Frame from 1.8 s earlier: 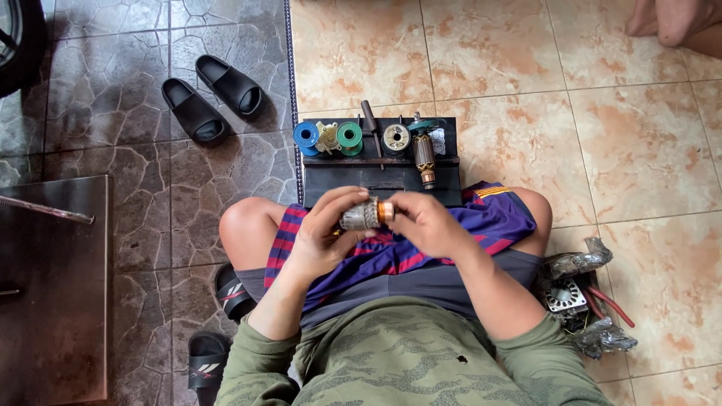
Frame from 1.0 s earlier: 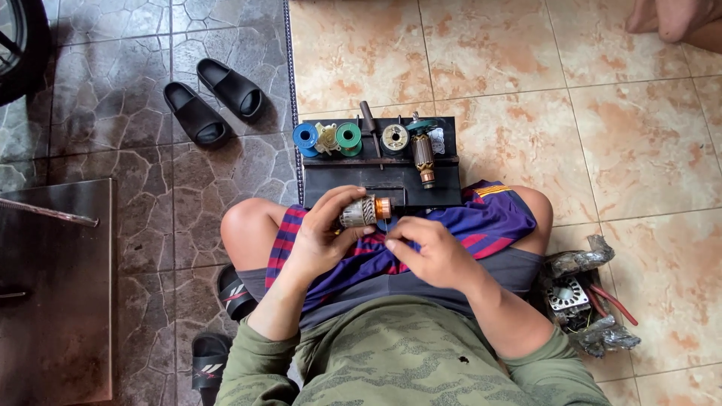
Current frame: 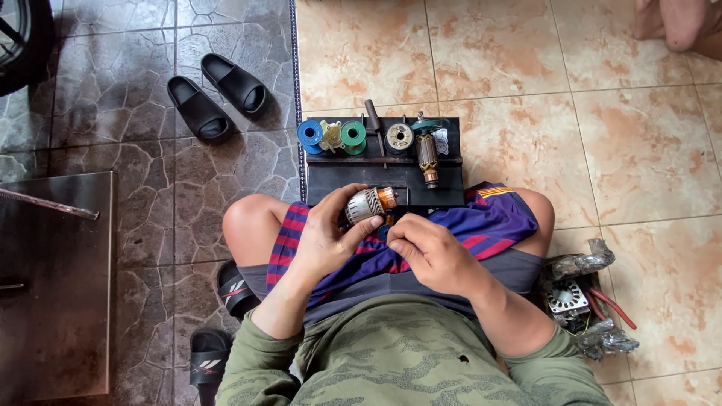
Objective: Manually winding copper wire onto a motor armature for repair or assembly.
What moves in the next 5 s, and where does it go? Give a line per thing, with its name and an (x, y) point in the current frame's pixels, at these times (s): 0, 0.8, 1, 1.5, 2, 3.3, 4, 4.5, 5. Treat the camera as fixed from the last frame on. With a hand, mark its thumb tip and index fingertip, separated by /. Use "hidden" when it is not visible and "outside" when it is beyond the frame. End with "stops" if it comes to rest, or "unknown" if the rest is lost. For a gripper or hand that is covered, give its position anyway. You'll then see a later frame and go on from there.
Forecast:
silver motor armature with copper commutator: (369, 204) (380, 226) (375, 226) (361, 202) (374, 218) (372, 219) (373, 217) (374, 228) (360, 210)
left hand: (382, 225)/(368, 191) (385, 246)/(382, 210) (380, 246)/(378, 210) (371, 219)/(360, 186) (383, 235)/(379, 200) (380, 238)/(375, 202) (381, 234)/(373, 199) (380, 247)/(377, 211) (370, 229)/(358, 197)
right hand: (393, 237)/(390, 247) (399, 203)/(398, 211) (396, 198)/(395, 206) (393, 236)/(393, 242) (397, 201)/(395, 210) (394, 196)/(392, 204) (399, 230)/(399, 236) (396, 204)/(398, 213) (391, 228)/(387, 236)

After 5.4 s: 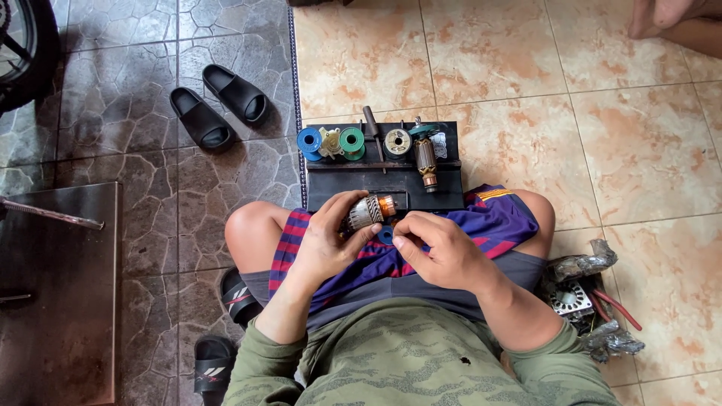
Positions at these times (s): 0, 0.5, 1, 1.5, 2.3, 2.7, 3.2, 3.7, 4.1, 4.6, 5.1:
silver motor armature with copper commutator: (368, 211) (378, 225) (369, 218) (372, 218) (376, 228) (365, 209) (370, 217) (374, 232) (374, 232) (372, 233) (362, 213)
left hand: (380, 228)/(367, 195) (385, 243)/(380, 208) (382, 238)/(371, 202) (383, 235)/(372, 202) (385, 248)/(379, 212) (378, 228)/(363, 197) (382, 235)/(372, 202) (382, 251)/(377, 217) (380, 250)/(376, 216) (381, 252)/(375, 218) (373, 232)/(361, 199)
right hand: (397, 235)/(398, 244) (402, 209)/(401, 216) (395, 217)/(391, 230) (402, 230)/(396, 240) (398, 202)/(398, 210) (394, 230)/(398, 240) (400, 212)/(396, 221) (399, 198)/(397, 208) (403, 198)/(402, 205) (393, 199)/(395, 205) (390, 231)/(388, 234)

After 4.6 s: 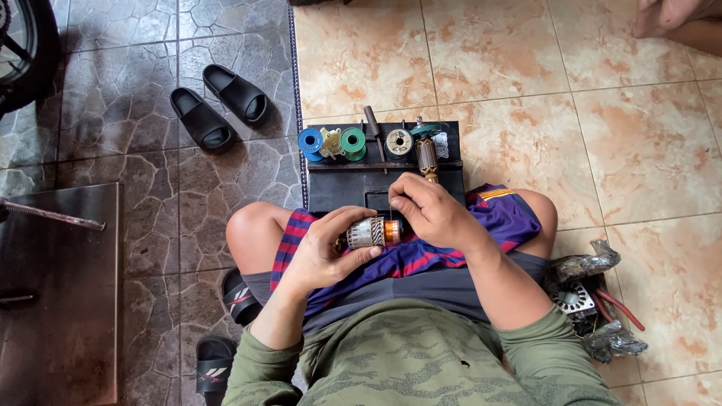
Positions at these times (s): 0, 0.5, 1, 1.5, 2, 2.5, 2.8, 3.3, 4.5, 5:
silver motor armature with copper commutator: (371, 232) (361, 212) (368, 226) (376, 193) (385, 196) (385, 186) (389, 174) (390, 194) (382, 184) (383, 174)
left hand: (380, 252)/(375, 218) (372, 232)/(360, 199) (376, 250)/(372, 214) (382, 213)/(378, 180) (382, 216)/(387, 180) (395, 208)/(388, 171) (395, 190)/(388, 156) (389, 216)/(389, 184) (387, 209)/(389, 176) (393, 196)/(391, 163)
right hand: (392, 199)/(395, 205) (389, 230)/(388, 234) (390, 201)/(389, 210) (402, 203)/(399, 206) (407, 176)/(398, 180) (412, 172)/(407, 175) (406, 190)/(402, 194) (405, 169)/(408, 171) (404, 177)/(403, 188) (406, 177)/(402, 187)

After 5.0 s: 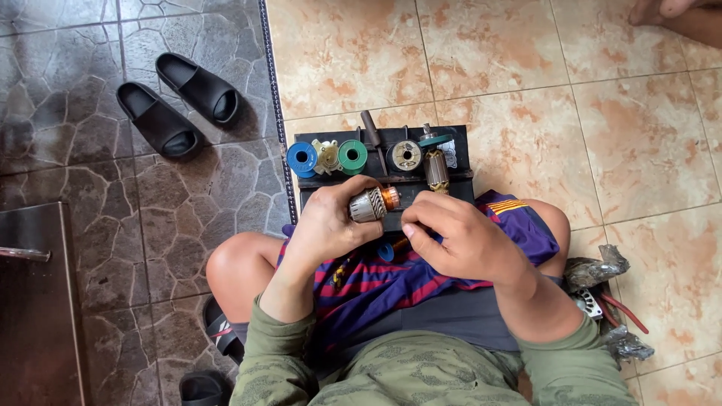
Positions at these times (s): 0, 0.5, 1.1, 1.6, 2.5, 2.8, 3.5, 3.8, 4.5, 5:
silver motor armature with copper commutator: (372, 204) (376, 217) (363, 199) (376, 213) (371, 206) (370, 205) (381, 224) (376, 224) (383, 236) (365, 196)
left hand: (385, 230)/(381, 190) (383, 245)/(385, 205) (373, 226)/(373, 189) (390, 237)/(384, 200) (383, 234)/(375, 197) (386, 230)/(367, 197) (387, 250)/(375, 218) (382, 253)/(376, 221) (384, 263)/(387, 230) (389, 223)/(377, 184)
right hand: (407, 222)/(401, 231) (397, 192)/(395, 200) (401, 225)/(400, 238) (402, 217)/(407, 224) (407, 226)/(403, 237) (404, 229)/(394, 235) (400, 216)/(406, 217) (403, 210)/(401, 216) (403, 206)/(398, 212) (404, 218)/(394, 226)

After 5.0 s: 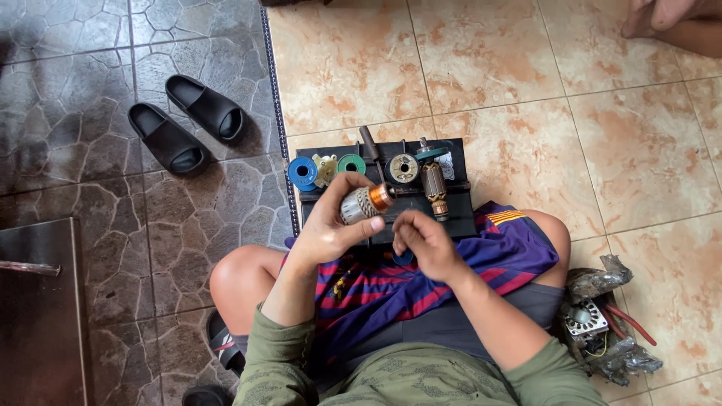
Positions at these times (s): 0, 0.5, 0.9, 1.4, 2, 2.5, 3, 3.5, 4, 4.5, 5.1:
silver motor armature with copper commutator: (365, 203) (365, 200) (368, 206) (372, 208) (380, 224) (375, 224) (373, 206) (376, 213) (377, 218) (375, 222) (370, 206)
thin copper wire: hidden (408, 236) (415, 228) (406, 235) (413, 218) (395, 207) hidden hidden hidden hidden hidden
left hand: (389, 229)/(377, 191) (382, 214)/(372, 190) (382, 222)/(374, 203) (387, 225)/(376, 206) (391, 242)/(387, 221) (387, 246)/(385, 217) (391, 217)/(381, 206) (390, 225)/(383, 213) (391, 233)/(386, 219) (390, 240)/(386, 222) (389, 222)/(380, 201)
right hand: (404, 225)/(395, 233) (418, 258)/(415, 260) (423, 227)/(421, 228) (411, 236)/(414, 243) (411, 184)/(410, 189) (400, 200)/(401, 207) (401, 226)/(401, 236) (403, 221)/(405, 224) (399, 207)/(400, 212) (395, 209)/(396, 212) (394, 222)/(397, 231)

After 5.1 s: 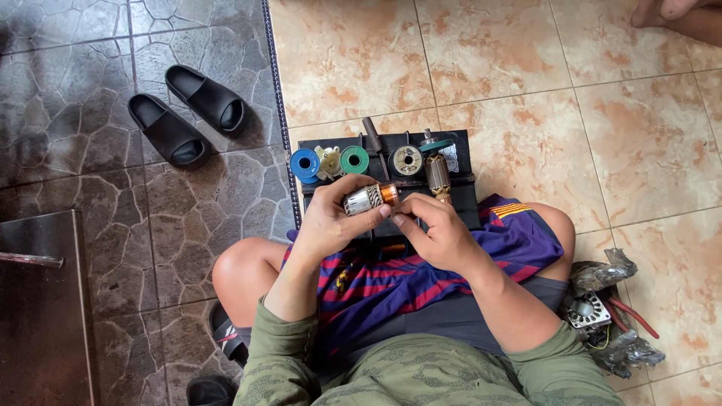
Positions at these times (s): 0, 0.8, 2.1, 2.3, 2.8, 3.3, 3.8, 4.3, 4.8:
silver motor armature with copper commutator: (369, 198) (368, 197) (378, 225) (381, 222) (379, 222) (383, 196) (376, 203) stops
left hand: (389, 214)/(379, 193) (384, 207)/(378, 198) (397, 247)/(394, 220) (397, 242)/(396, 214) (393, 241)/(395, 215) (384, 195)/(390, 176) (398, 216)/(379, 191) stops
right hand: (393, 215)/(397, 223) (403, 218)/(403, 227) (398, 218)/(394, 222) (401, 208)/(395, 212) (401, 208)/(395, 206) (405, 198)/(402, 197) (402, 196)/(400, 203) (400, 197)/(400, 204) (397, 198)/(396, 207)

